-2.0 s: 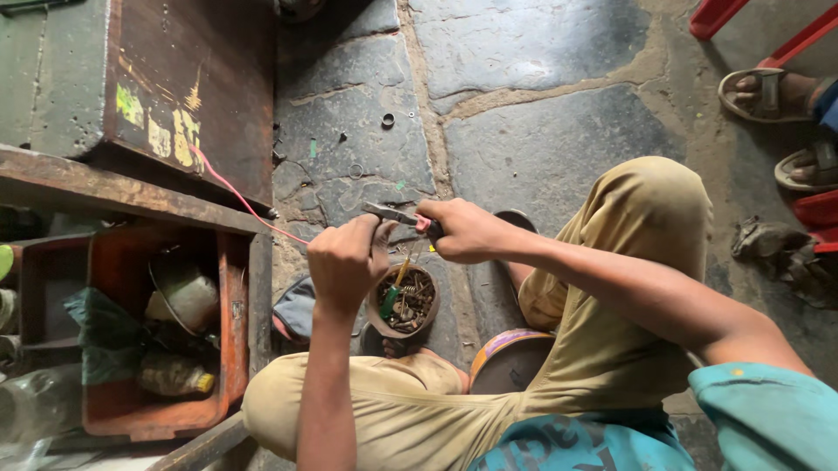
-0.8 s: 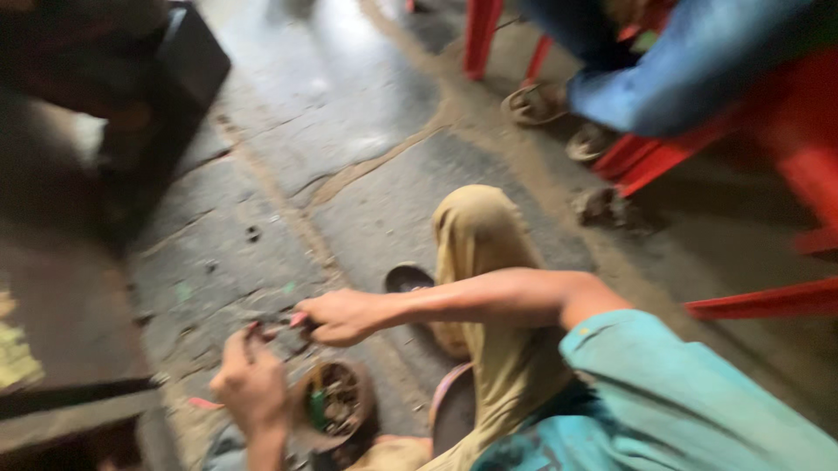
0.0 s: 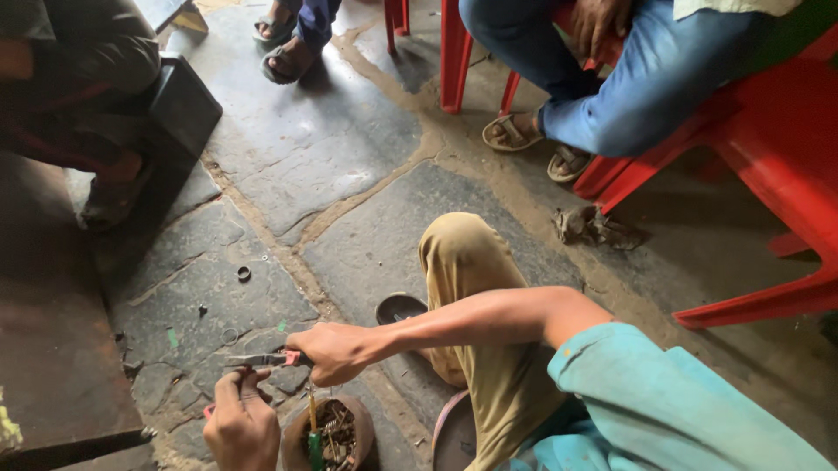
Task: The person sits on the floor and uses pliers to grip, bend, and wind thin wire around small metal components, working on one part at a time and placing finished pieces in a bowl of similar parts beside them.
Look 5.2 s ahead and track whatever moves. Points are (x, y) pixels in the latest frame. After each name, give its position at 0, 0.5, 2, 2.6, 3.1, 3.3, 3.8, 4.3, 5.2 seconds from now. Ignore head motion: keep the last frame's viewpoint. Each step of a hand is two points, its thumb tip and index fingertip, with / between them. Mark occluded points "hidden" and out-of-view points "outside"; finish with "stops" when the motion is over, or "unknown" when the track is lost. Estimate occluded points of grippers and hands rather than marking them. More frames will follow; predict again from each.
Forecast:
pliers with red and black handles: (275, 358) (278, 355) (266, 360) (268, 362) (272, 366) (270, 368) (270, 367) (269, 367) (273, 379)
left hand: (248, 377)/(250, 374) (251, 381)/(248, 372) (238, 379)/(243, 381) (248, 374)/(250, 383) (245, 388)/(244, 381) (242, 385)/(241, 382) (242, 383)/(240, 381) (260, 382)/(248, 392) (252, 398)/(252, 405)
right hand: (317, 373)/(290, 359) (295, 371)/(289, 370) (280, 370)/(271, 350) (287, 369)/(278, 354) (306, 373)/(300, 372) (293, 378)/(303, 383) (308, 381)/(300, 382) (310, 373)/(285, 365) (293, 401)/(301, 390)

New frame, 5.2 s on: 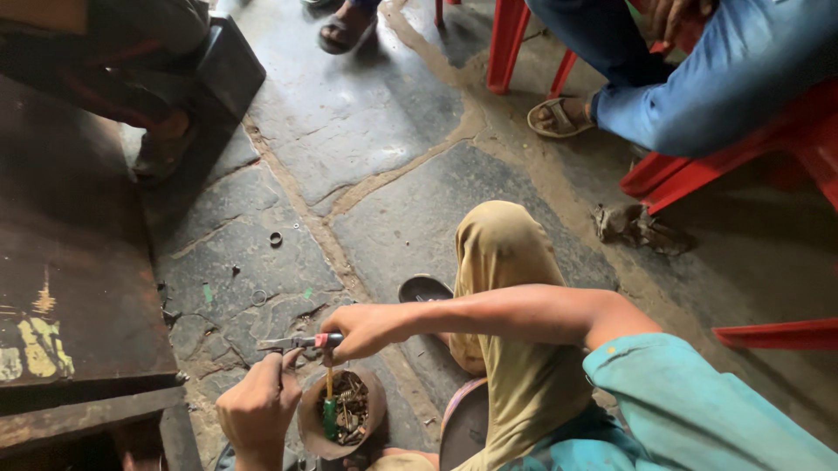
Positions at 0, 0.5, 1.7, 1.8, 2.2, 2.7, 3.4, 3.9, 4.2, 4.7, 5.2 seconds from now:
pliers with red and black handles: (305, 341) (305, 305) (305, 318) (310, 326) (312, 323) (312, 328) (317, 326) (317, 331) (319, 328) (315, 328) (318, 336)
thin red wire: hidden hidden (296, 332) (305, 355) (317, 359) (315, 364) hidden hidden hidden (316, 367) (311, 378)
left hand: (284, 356)/(283, 364) (300, 346)/(298, 357) (276, 337)/(277, 321) (287, 337)/(292, 326) (289, 333)/(294, 327) (291, 341)/(296, 340) (294, 355)/(290, 338) (301, 344)/(295, 344) (292, 351)/(288, 339) (288, 349)/(294, 343) (289, 360)/(294, 358)
right hand: (322, 365)/(330, 355) (316, 347)/(308, 333) (315, 341)/(326, 342) (318, 347)/(321, 334) (329, 331)/(317, 311) (328, 335)/(323, 316) (324, 347)/(333, 333) (339, 344)/(324, 329) (348, 339)/(342, 333) (337, 327)/(305, 314) (337, 331)/(317, 324)

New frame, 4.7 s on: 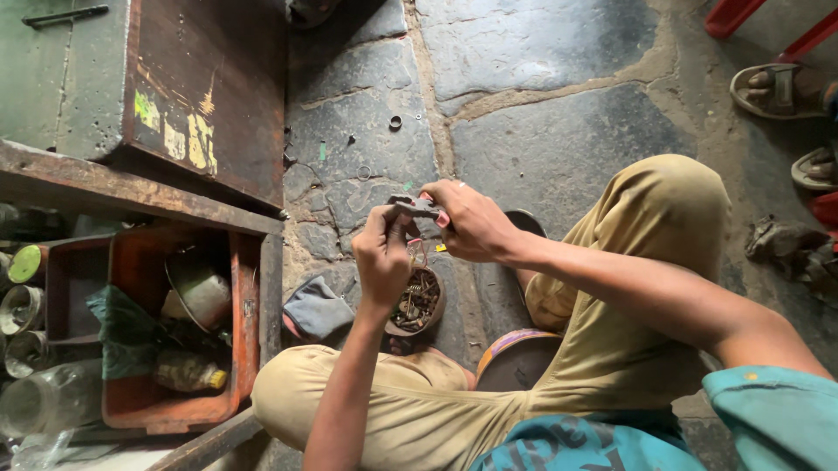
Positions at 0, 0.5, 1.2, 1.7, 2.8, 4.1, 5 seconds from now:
pliers with red and black handles: (427, 209) (428, 217) (425, 216) (427, 215) (422, 207) (436, 175) (431, 178)
thin red wire: (419, 245) (413, 253) (421, 240) (417, 242) (417, 235) (417, 196) (416, 199)
left hand: (400, 217)/(407, 215) (400, 228)/(405, 227) (400, 231)/(402, 221) (402, 223)/(404, 218) (406, 212)/(396, 225) (395, 192)/(391, 187) (390, 197)/(393, 186)
right hand: (447, 217)/(423, 192) (447, 221)/(432, 206) (446, 237)/(432, 221) (445, 222)/(423, 200) (431, 232)/(436, 223) (431, 197)/(440, 194) (425, 203)/(437, 212)

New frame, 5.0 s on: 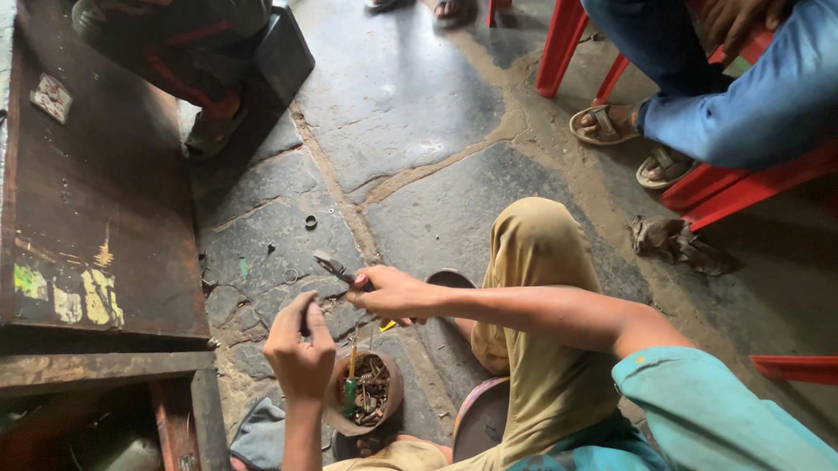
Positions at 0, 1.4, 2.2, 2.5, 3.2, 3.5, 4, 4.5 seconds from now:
pliers with red and black handles: (346, 275) (347, 301) (344, 298) (342, 299) (337, 299) (338, 299) stops
thin red wire: (335, 298) (329, 288) (328, 281) (328, 285) (319, 286) stops
left hand: (309, 304)/(310, 293) (327, 320)/(306, 276) (318, 307)/(315, 296) (319, 309)/(316, 301) (309, 312)/(313, 306) (310, 316)/(317, 314) (334, 308)/(318, 320) (326, 305)/(321, 320)
right hand: (345, 299)/(360, 304) (355, 314)/(354, 304) (342, 319)/(362, 310) (344, 319)/(353, 303) (337, 315)/(336, 289) (344, 305)/(335, 280) (348, 327)/(371, 311) (348, 323)/(363, 311)

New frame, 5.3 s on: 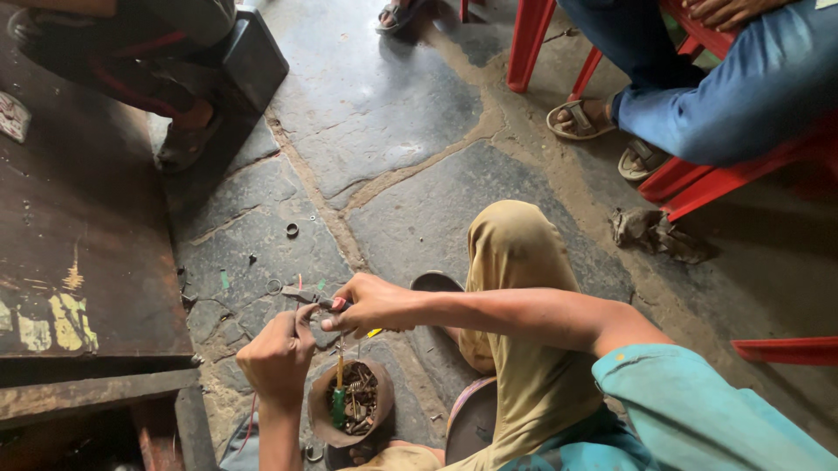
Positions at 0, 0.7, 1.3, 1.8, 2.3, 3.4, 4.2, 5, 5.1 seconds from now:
pliers with red and black handles: (323, 301) (321, 297) (324, 303) (331, 290) (332, 296) (345, 300) (341, 284) (341, 295) (341, 295)
left hand: (299, 310)/(305, 312) (304, 299)/(292, 329) (306, 314)/(297, 315) (286, 312)/(287, 301) (285, 304)/(287, 298) (323, 309)/(301, 324) (321, 292)/(294, 327) (303, 306)/(295, 300) (304, 305)/(297, 302)
right hand: (315, 328)/(346, 325) (318, 323)/(338, 328) (328, 328)/(348, 314) (333, 313)/(338, 308) (340, 314)/(340, 297) (352, 318)/(367, 301) (336, 302)/(357, 306) (339, 312)/(337, 291) (339, 313)/(336, 290)

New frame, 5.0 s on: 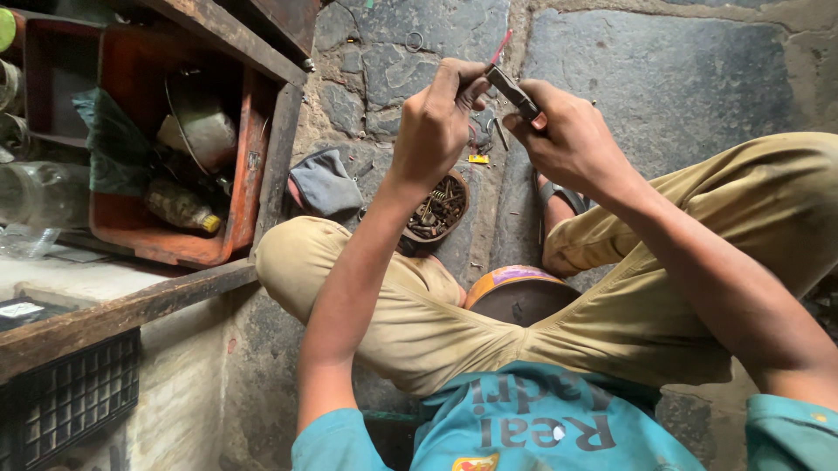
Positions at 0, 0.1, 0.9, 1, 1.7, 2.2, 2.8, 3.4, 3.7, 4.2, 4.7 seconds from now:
pliers with red and black handles: (521, 101) (522, 100) (513, 110) (517, 110) (525, 113) (524, 104) (549, 71) (578, 81) (591, 91) (601, 89) (595, 88)
thin red wire: (498, 55) (499, 54) (483, 69) (484, 69) (493, 73) (495, 69) (467, 54) (496, 88) (509, 103) (548, 118) (539, 121)
left hand: (480, 82)/(479, 68) (481, 82)/(478, 73) (497, 112)/(466, 103) (503, 106)/(466, 105) (510, 100)/(483, 113) (510, 92)/(477, 109) (475, 67)/(475, 76) (472, 69)/(477, 54) (502, 100)/(520, 76) (526, 133)/(540, 121) (530, 133)/(529, 124)
right hand: (506, 118)/(516, 93) (507, 119)/(518, 91) (509, 136)/(517, 123) (509, 135)/(521, 126) (512, 138)/(515, 141) (511, 133)/(514, 138) (527, 97)/(536, 101) (551, 82)/(551, 94) (556, 86)/(554, 99) (558, 102)/(559, 103) (554, 98)/(567, 113)

